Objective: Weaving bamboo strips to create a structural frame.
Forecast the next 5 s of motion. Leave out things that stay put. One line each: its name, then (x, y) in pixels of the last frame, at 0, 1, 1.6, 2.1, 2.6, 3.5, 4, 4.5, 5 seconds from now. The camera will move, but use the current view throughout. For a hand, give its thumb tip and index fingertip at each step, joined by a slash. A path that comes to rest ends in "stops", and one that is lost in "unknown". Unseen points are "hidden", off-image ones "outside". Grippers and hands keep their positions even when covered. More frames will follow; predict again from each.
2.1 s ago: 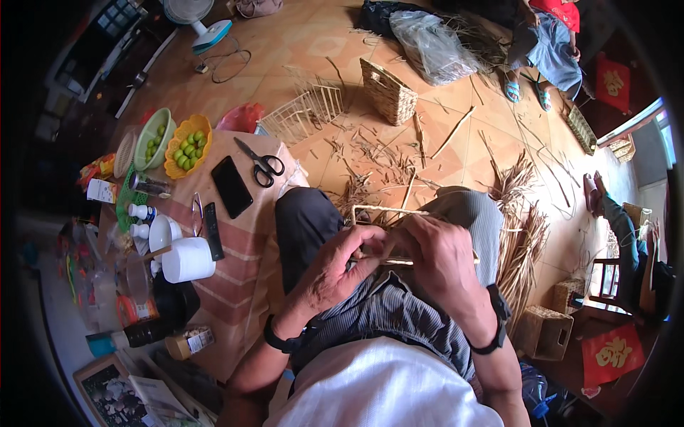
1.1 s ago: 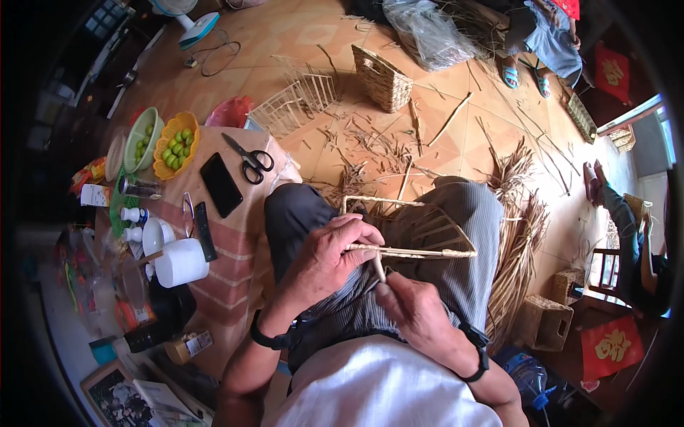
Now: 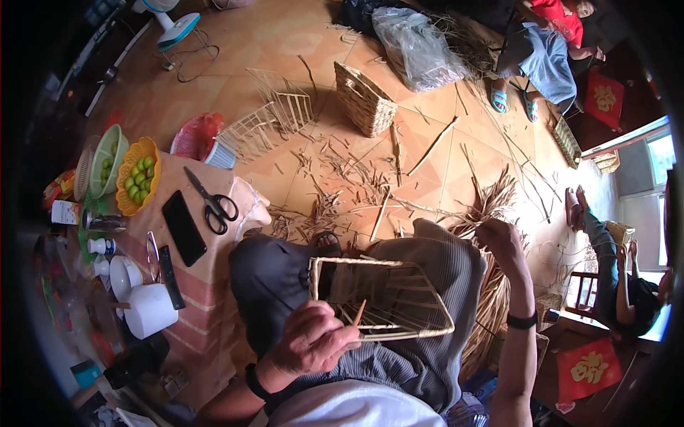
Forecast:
open bamboo basket frame: (376, 299) (366, 287) (358, 284) (359, 283) (358, 283) (382, 287) (381, 294) (383, 287) (369, 283)
long thick pale weaving strip: (433, 146) (433, 146) (433, 146) (433, 146) (420, 155) (511, 249) (433, 310) (444, 328) (403, 307)
left hand: (362, 340)/(356, 333) (347, 360)/(347, 348) (343, 361)/(341, 350) (344, 362)/(338, 349) (335, 359)/(331, 351) (345, 312)/(339, 311) (352, 277)/(339, 270) (364, 256)/(348, 253) (357, 269)/(347, 252)
right hand: (479, 231)/(477, 235) (394, 254)/(389, 244) (382, 240)/(375, 232) (406, 185)/(402, 174) (404, 208)/(404, 205) (508, 269)/(504, 257) (431, 397)/(436, 393) (442, 336)/(458, 325) (381, 291)/(385, 286)

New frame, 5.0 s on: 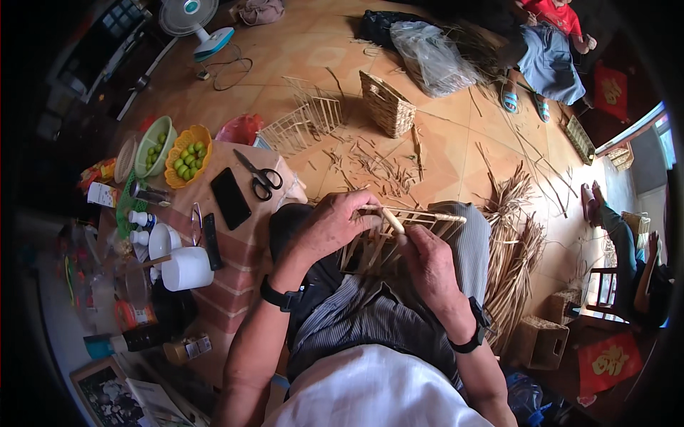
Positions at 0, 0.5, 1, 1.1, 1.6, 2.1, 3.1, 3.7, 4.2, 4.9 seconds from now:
open bamboo basket frame: (390, 235) (387, 235) (382, 235) (382, 235) (385, 237) (391, 235) (394, 236) (408, 229) (392, 238) (393, 233)
long thick pale weaving strip: (419, 251) (429, 258) (445, 275) (445, 276) (454, 271) (448, 210) (458, 216) (442, 276) (458, 276) (446, 270)
left hand: (380, 221)/(372, 209) (379, 217)/(372, 206) (376, 217)/(369, 210) (378, 217)/(372, 210) (378, 217)/(370, 218) (379, 213)/(377, 205) (378, 223)/(385, 209) stops
right hand: (401, 240)/(404, 236) (404, 241)/(406, 234) (387, 246)/(381, 222) (389, 244)/(388, 220) (390, 237)/(392, 225) (403, 186)/(417, 179) (396, 187)/(402, 182) (371, 249)/(381, 237) (404, 250)/(404, 228) (388, 242)/(392, 228)

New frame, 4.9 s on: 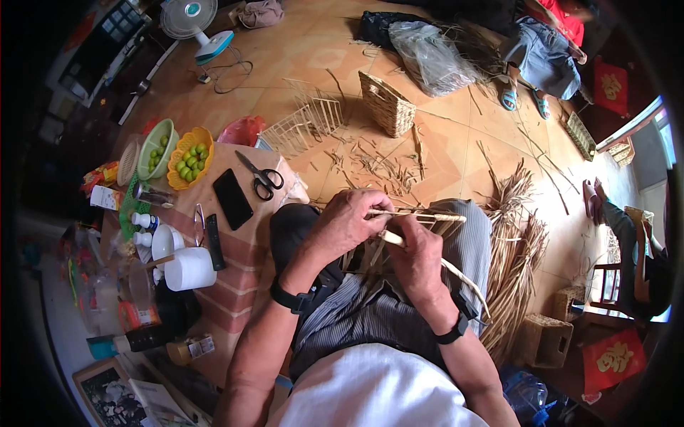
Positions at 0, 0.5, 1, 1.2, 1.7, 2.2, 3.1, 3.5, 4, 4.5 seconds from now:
long thick pale weaving strip: (447, 265) (455, 286) (461, 282) (461, 272) (464, 235) (454, 237) (456, 251) (452, 247) (449, 247) (456, 240)
left hand: (385, 218)/(384, 210) (387, 220)/(385, 217) (379, 224)/(378, 216) (379, 222)/(380, 211) (377, 222)/(385, 206) (376, 221)/(381, 205) (378, 234)/(383, 224) (380, 236)/(384, 223) stops
right hand: (389, 240)/(392, 225) (402, 261)/(402, 248) (408, 242)/(413, 233) (410, 228)/(418, 222) (405, 219)/(408, 209) (399, 228)/(389, 207) (403, 237)/(401, 215) (389, 242)/(382, 218) (384, 248)/(384, 228) (394, 242)/(393, 225)

